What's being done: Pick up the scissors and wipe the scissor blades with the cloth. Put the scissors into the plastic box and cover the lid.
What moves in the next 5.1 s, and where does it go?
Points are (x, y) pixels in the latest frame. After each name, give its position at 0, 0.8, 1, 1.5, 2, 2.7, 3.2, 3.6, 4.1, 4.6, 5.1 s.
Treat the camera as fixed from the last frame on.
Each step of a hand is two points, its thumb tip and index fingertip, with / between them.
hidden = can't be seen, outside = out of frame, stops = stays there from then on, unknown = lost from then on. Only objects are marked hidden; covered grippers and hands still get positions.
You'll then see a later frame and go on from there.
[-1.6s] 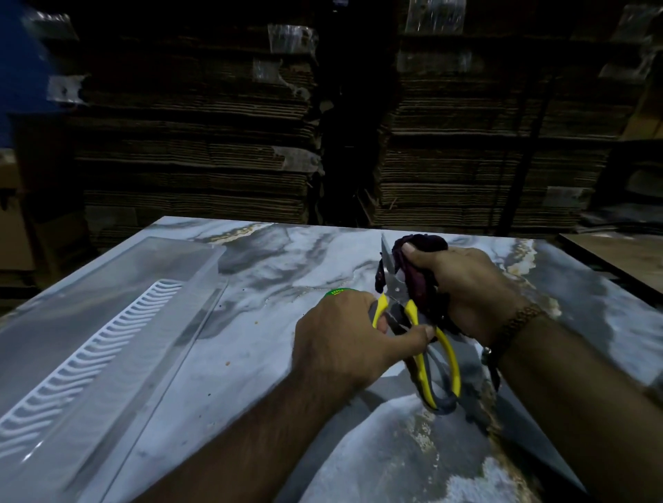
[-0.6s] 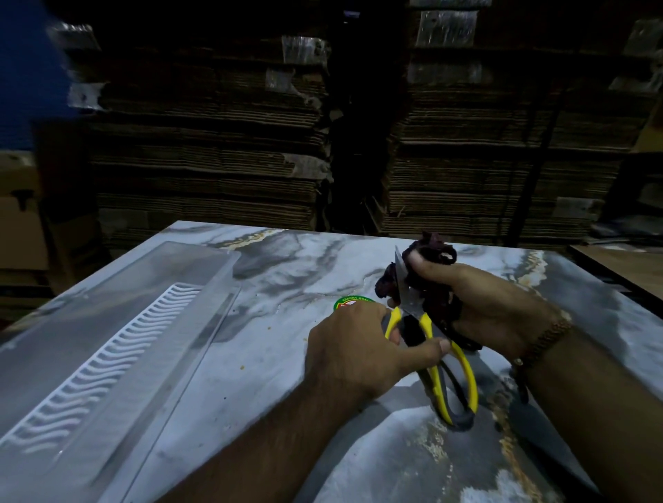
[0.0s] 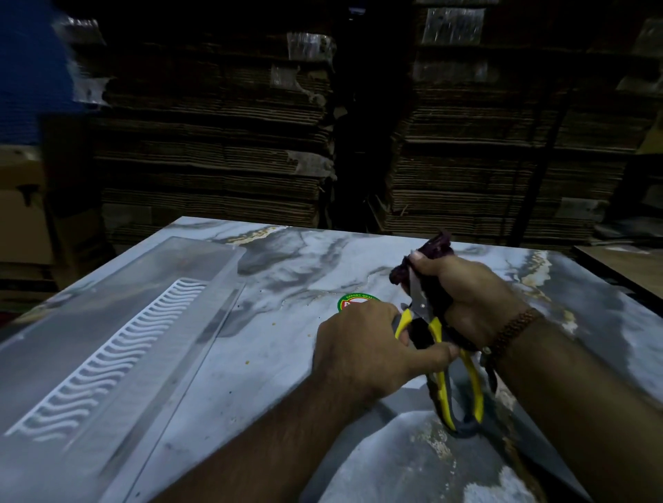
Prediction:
yellow-handled scissors: (429, 332) (412, 304) (415, 307) (422, 314) (431, 327) (429, 311) (415, 308) (427, 317) (436, 325) (432, 326) hidden
dark maroon cloth: (429, 275) (458, 284) (424, 278) (431, 280) (457, 280) (455, 298) (432, 298) (430, 295) (453, 294) (467, 297) (456, 335)
left hand: (454, 342)/(385, 346) (434, 313)/(379, 329) (435, 318)/(382, 332) (436, 324)/(378, 331) (443, 339)/(380, 341) (425, 327)/(364, 257) (406, 321)/(392, 310) (417, 327)/(396, 267) (428, 340)/(411, 286) (415, 340)/(386, 271) (299, 275)/(279, 255)
right hand: (408, 256)/(403, 265) (466, 224)/(436, 248) (411, 246)/(389, 267) (411, 247)/(408, 257) (454, 227)/(452, 234) (466, 234)/(447, 262) (416, 263)/(405, 275) (412, 272)/(407, 272) (439, 259)/(436, 254) (463, 256)/(468, 256) (466, 314)/(471, 294)

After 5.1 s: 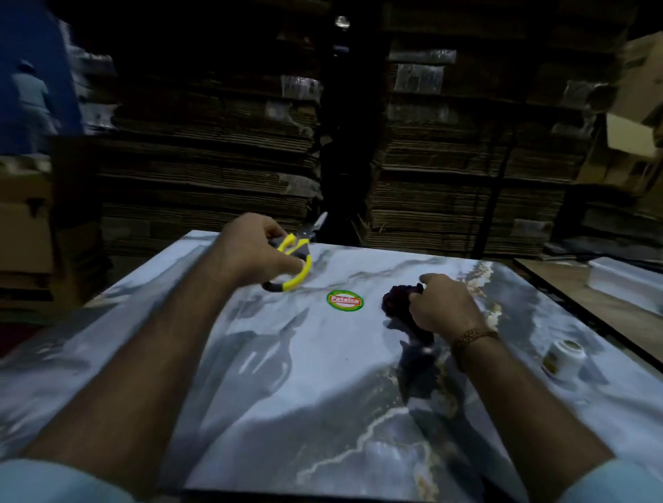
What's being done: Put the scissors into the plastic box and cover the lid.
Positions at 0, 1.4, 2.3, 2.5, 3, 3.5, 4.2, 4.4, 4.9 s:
yellow-handled scissors: (293, 252) (145, 366) stops
clear plastic box: (129, 316) (187, 313) (173, 342) (154, 354) (152, 357) (183, 355) (170, 368) stops
clear plastic lid: hidden (199, 362) (219, 306) (217, 308) (216, 308) (224, 310) (234, 318) (236, 320) (241, 324)
left hand: (304, 268)/(290, 255) (133, 295)/(128, 281) (166, 307)/(165, 313) (157, 290)/(168, 321) (184, 314)/(172, 318) (190, 310)/(185, 292) (212, 298)/(214, 281) (214, 298)/(216, 278) (210, 302)/(219, 280)
right hand: (414, 297)/(420, 286) (212, 374)/(226, 361) (165, 325)/(163, 296) (118, 352)/(132, 331) (93, 393)/(102, 359) (199, 333)/(225, 330) (237, 278)/(264, 272) (235, 278)/(270, 263) (225, 265)/(225, 241)

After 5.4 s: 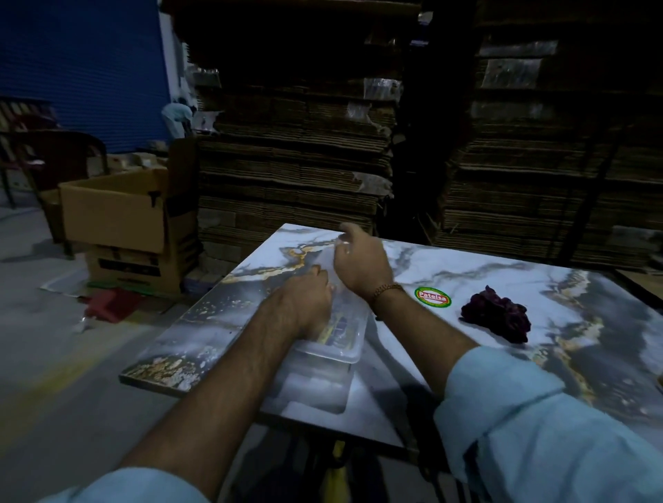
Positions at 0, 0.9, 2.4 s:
dark maroon cloth: (496, 314) (496, 314) (570, 362)
clear plastic box: (328, 332) (328, 332) (300, 301)
clear plastic lid: (336, 307) (329, 294) (291, 285)
left hand: (326, 286)/(327, 269) (322, 280)/(308, 267) (380, 282)/(368, 263)
right hand: (342, 245)/(346, 229) (334, 303)/(347, 292) (523, 336)/(535, 308)

